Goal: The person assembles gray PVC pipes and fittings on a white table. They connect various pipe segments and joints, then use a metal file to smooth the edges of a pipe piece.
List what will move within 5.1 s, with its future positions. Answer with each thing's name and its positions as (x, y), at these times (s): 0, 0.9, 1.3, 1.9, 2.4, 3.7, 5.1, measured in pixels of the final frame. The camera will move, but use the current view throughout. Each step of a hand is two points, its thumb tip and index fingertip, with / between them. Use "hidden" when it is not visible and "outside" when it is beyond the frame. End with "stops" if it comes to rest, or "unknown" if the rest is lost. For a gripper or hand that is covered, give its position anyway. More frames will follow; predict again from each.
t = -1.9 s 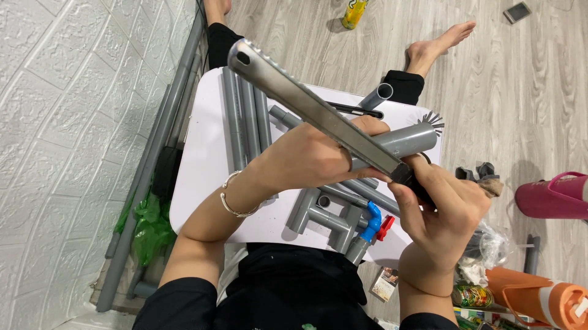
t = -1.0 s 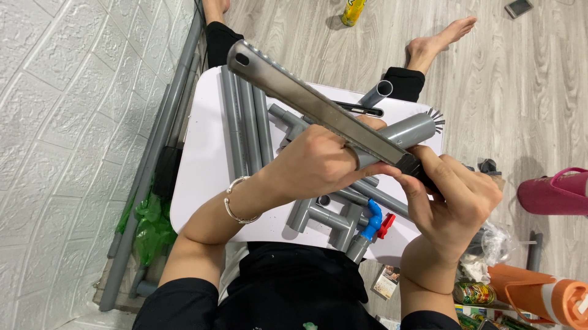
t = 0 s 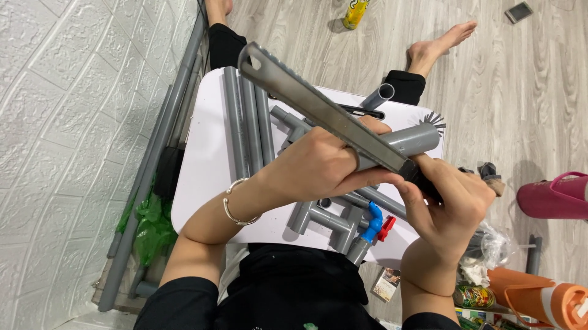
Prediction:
metal saw blade with black taped handle: (338, 123) (332, 139) (341, 158) (332, 157) (337, 151) (340, 124) (338, 125)
short wide gray PVC pipe: (398, 146) (396, 152) (400, 158) (398, 150) (396, 144) (387, 123) (388, 127)
left hand: (391, 181)/(381, 158) (394, 191)/(378, 165) (389, 183)/(403, 144) (376, 173)/(395, 145) (370, 167)/(394, 139) (370, 155)/(376, 136) (372, 157)/(385, 137)
right hand: (388, 174)/(410, 163) (390, 178)/(413, 164) (397, 185)/(438, 182) (386, 179)/(421, 160) (391, 176)/(420, 154) (389, 164)/(417, 146) (389, 163)/(414, 148)

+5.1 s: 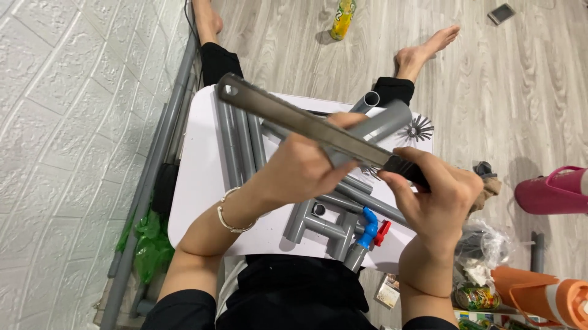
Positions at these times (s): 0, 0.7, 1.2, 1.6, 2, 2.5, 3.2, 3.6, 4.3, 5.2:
metal saw blade with black taped handle: (323, 133) (319, 125) (315, 122) (311, 117) (312, 108) (316, 106) (321, 98) (319, 96) (315, 98) (318, 87)
short wide gray PVC pipe: (369, 133) (370, 136) (356, 129) (354, 129) (365, 133) (357, 123) (356, 121) (371, 138) (360, 130) (361, 124)
left hand: (357, 162)/(368, 142) (359, 162)/(366, 142) (363, 158)/(356, 153) (361, 165)/(349, 150) (366, 175)/(352, 139) (361, 165)/(348, 130) (364, 156)/(338, 144) (372, 164)/(336, 158) (370, 161)/(335, 156) (365, 155)/(342, 161)
right hand: (376, 168)/(399, 151) (366, 167)/(389, 153) (364, 168)/(386, 153) (374, 165)/(368, 151) (378, 168)/(372, 148) (378, 166)/(372, 147) (385, 167)/(366, 141) (381, 164)/(366, 139) (382, 165)/(366, 143) (378, 159)/(366, 135)

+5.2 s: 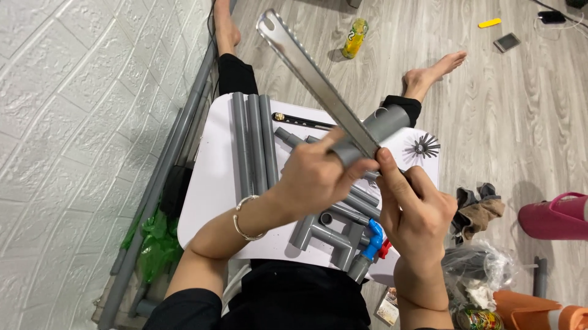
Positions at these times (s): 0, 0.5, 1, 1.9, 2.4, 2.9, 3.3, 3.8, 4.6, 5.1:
metal saw blade with black taped handle: (331, 99) (318, 110) (320, 102) (312, 110) (389, 102) (380, 103) (378, 103) (380, 101) (370, 101) (397, 96)
short wide gray PVC pipe: (370, 136) (346, 126) (367, 143) (334, 118) (357, 130) (363, 134) (364, 137) (363, 130) (352, 127) (372, 142)
left hand: (374, 164)/(350, 170) (354, 157)/(337, 153) (382, 174)/(346, 166) (345, 150)/(329, 131) (365, 154)/(354, 138) (364, 160)/(359, 140) (362, 159)/(357, 139) (354, 152)/(364, 131) (345, 150)/(353, 127) (366, 168)/(373, 138)
right hand: (386, 169)/(375, 146) (380, 175)/(366, 153) (381, 171)/(371, 149) (380, 176)/(366, 149) (400, 185)/(406, 138) (392, 188)/(398, 146) (390, 189)/(389, 150) (386, 188)/(389, 152) (376, 191)/(378, 156) (387, 185)/(394, 147)

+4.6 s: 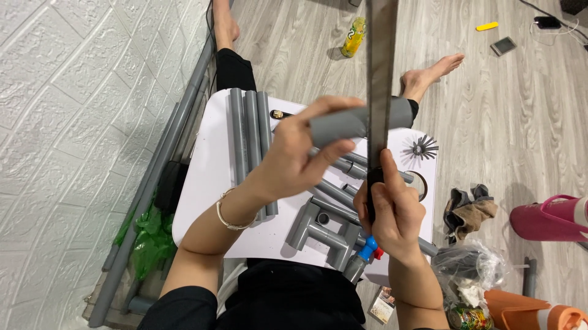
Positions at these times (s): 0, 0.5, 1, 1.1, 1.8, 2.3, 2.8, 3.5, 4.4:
metal saw blade with black taped handle: (379, 96) (408, 92) (382, 95) (402, 95) (404, 100) (383, 98) (405, 95) (417, 95) (403, 92)
short wide gray PVC pipe: (361, 122) (380, 138) (365, 115) (377, 137) (383, 140) (368, 118) (384, 138) (390, 139) (380, 132)
left hand: (353, 146)/(362, 122) (373, 165)/(381, 134) (359, 137)/(367, 118) (371, 159)/(376, 142) (378, 163)/(382, 145) (363, 143)/(369, 125) (379, 159)/(376, 144) (383, 159)/(375, 152) (378, 152)/(371, 144)
right hand: (380, 188)/(384, 153) (391, 183)/(402, 145) (376, 182)/(381, 142) (388, 181)/(402, 140) (392, 181)/(404, 139) (377, 188)/(384, 149) (394, 178)/(405, 137) (401, 175)/(414, 133) (393, 176)/(404, 137)

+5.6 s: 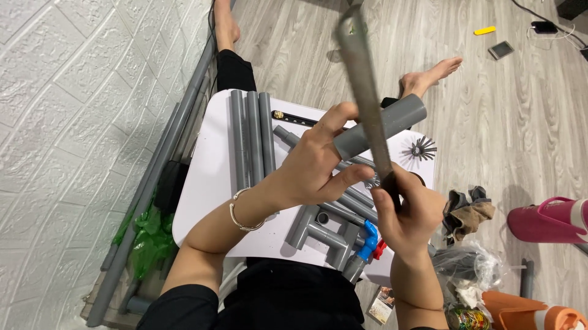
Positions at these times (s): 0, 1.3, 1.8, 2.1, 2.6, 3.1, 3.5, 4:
metal saw blade with black taped handle: (369, 110) (378, 94) (344, 117) (357, 112) (344, 122) (292, 157) (279, 170) (282, 171)
short wide gray PVC pipe: (380, 126) (359, 119) (374, 127) (376, 129) (356, 124) (307, 171) (298, 177) (301, 182)
left hand: (370, 176)/(374, 141) (346, 159)/(362, 110) (374, 179)/(380, 154) (373, 171)/(375, 150) (344, 151)/(360, 145) (306, 192)/(314, 182) (297, 197)/(298, 167) (304, 200)/(301, 171)
right hand: (378, 186)/(382, 163) (372, 166)/(373, 150) (364, 180)/(368, 156) (373, 176)/(381, 153) (362, 182)/(368, 158) (320, 206)/(322, 183) (311, 211)/(313, 190) (310, 214)/(312, 194)

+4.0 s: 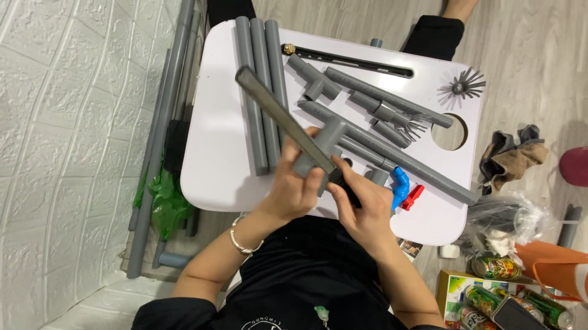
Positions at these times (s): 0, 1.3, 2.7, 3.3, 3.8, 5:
metal saw blade with black taped handle: (296, 133) (290, 132) (294, 156) (287, 145) (308, 145) (293, 147)
short wide gray PVC pipe: (320, 147) (316, 151) (318, 156) (324, 160) (310, 153) (309, 148)
left hand: (323, 169)/(319, 132) (319, 181)/(316, 136) (317, 173)/(321, 162) (322, 176)/(321, 169) (309, 171)/(314, 163) (310, 162)/(308, 156)
right hand: (332, 183)/(334, 159) (325, 184)/(328, 170) (338, 192)/(337, 172) (332, 187)/(333, 168) (343, 188)/(344, 168) (334, 187)/(335, 167)

